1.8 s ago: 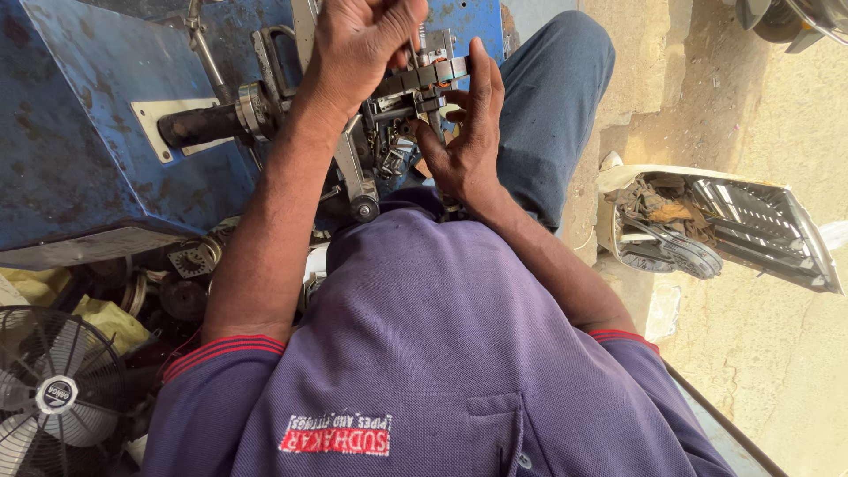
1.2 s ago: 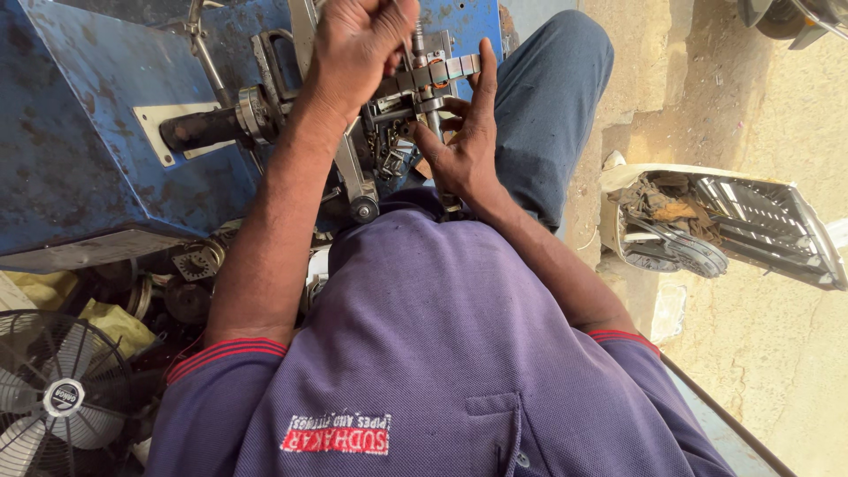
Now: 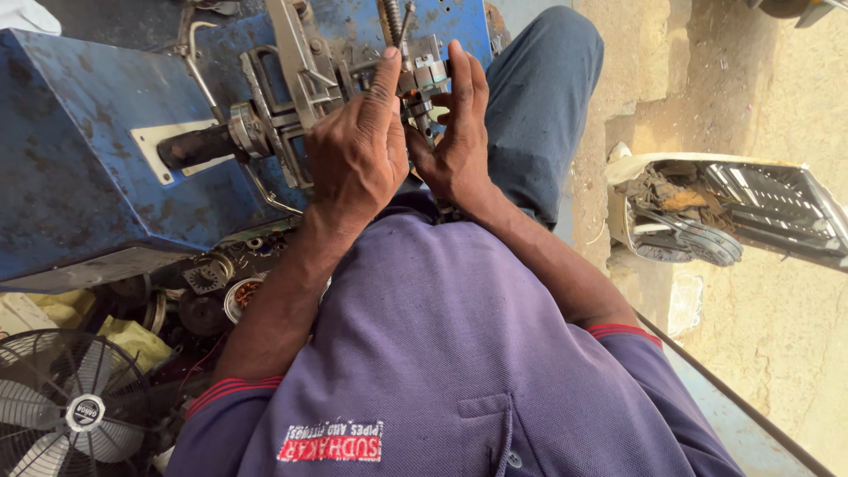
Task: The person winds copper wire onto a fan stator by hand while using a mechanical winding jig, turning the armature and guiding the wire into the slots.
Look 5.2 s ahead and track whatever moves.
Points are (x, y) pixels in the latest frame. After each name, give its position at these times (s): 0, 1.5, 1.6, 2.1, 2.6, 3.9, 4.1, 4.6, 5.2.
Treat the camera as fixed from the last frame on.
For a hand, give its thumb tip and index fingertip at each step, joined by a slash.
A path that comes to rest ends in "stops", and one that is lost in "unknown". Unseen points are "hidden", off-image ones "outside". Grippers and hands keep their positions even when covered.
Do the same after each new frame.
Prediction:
thin metal rod tool: (403, 34) (364, 23) (362, 26) (367, 45) (375, 52) (393, 15) (382, 6) (309, 3) (301, 16)
left hand: (397, 101)/(385, 53) (378, 68)/(370, 56) (378, 68)/(372, 57) (383, 84)/(375, 71) (386, 87)/(380, 79) (390, 54)/(383, 53) (380, 44)/(388, 52) (338, 43)/(345, 40) (341, 57)/(341, 47)
right hand: (404, 128)/(461, 48) (449, 373)/(406, 321) outside/(448, 470) outside (519, 474)/(504, 431) (415, 142)/(466, 54) (415, 139)/(469, 50) (413, 149)/(471, 61) (408, 164)/(471, 65)

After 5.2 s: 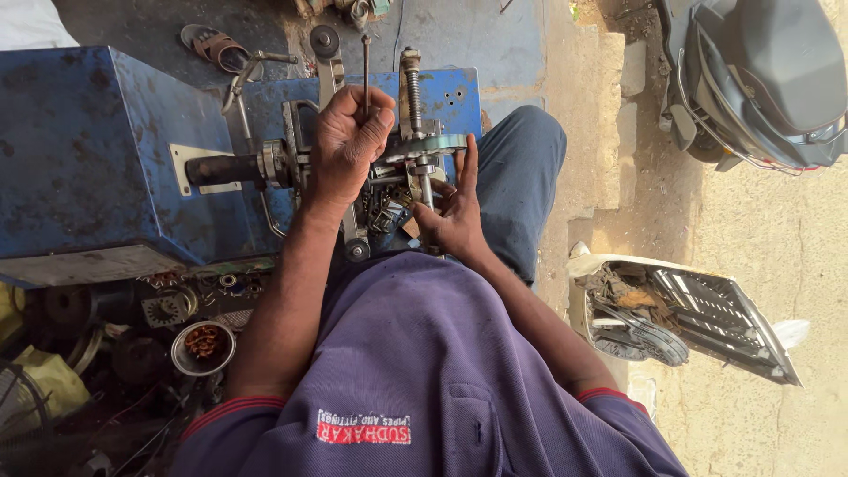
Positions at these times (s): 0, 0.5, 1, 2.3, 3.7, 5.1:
thin metal rod tool: (366, 80) (372, 82) (376, 82) (378, 78) (381, 73) (381, 71)
right hand: (418, 207)/(479, 139) (421, 206)/(475, 136) (423, 204)/(459, 132) (421, 196)/(475, 129) stops

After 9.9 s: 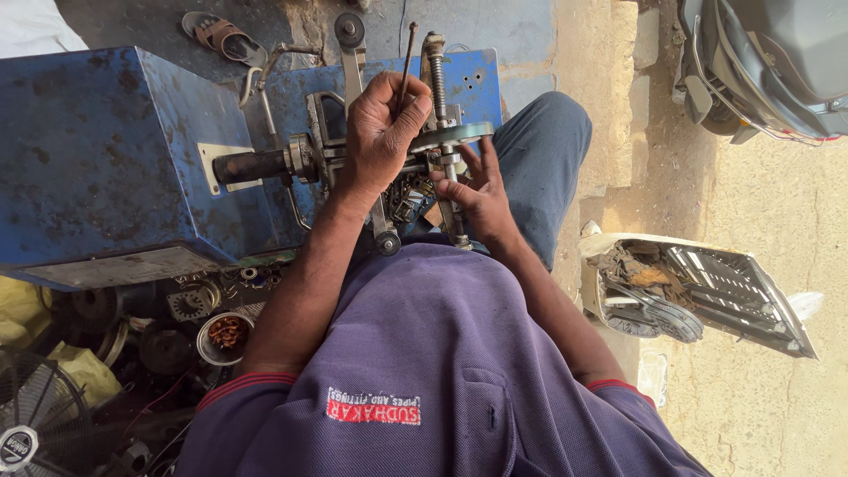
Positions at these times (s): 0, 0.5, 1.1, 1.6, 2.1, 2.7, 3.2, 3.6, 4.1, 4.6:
thin metal rod tool: (405, 68) (405, 63) (406, 62) (405, 65) (404, 65) (440, 130) (431, 141) (426, 127) (432, 135) (431, 141)
left hand: (429, 98)/(426, 96) (428, 98)/(426, 95) (428, 97)/(424, 95) (427, 99)/(424, 98) (425, 99)/(423, 98) (439, 137)/(428, 119) (438, 137)/(429, 120) (427, 128)/(422, 115) (431, 134)/(426, 118) (422, 134)/(424, 121)

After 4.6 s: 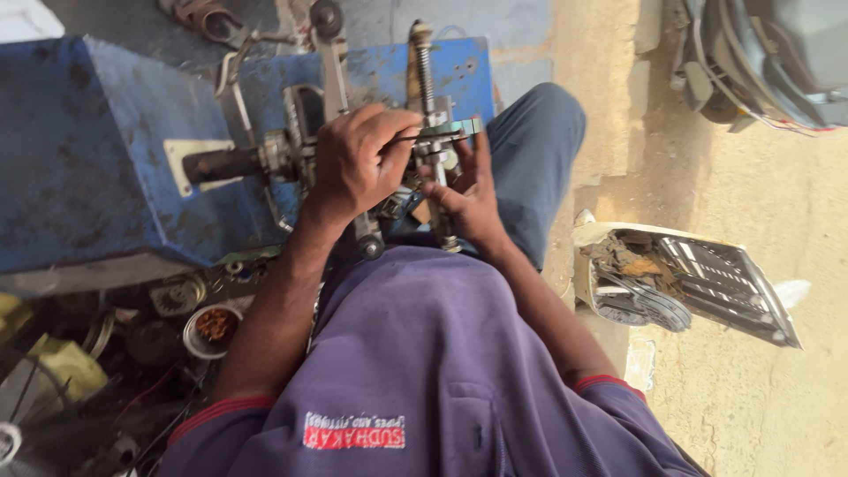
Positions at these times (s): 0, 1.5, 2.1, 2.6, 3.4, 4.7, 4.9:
fan stator on spindle: (439, 133) (432, 128) (441, 118) stops
left hand: (411, 128)/(414, 115) (419, 140)/(414, 116) (434, 134)/(421, 105) stops
right hand: (428, 188)/(485, 113) (422, 187)/(481, 116) (431, 177)/(498, 108) (432, 173)/(488, 101) (435, 168)/(494, 101) (428, 168)/(485, 99) (429, 169)/(496, 94)

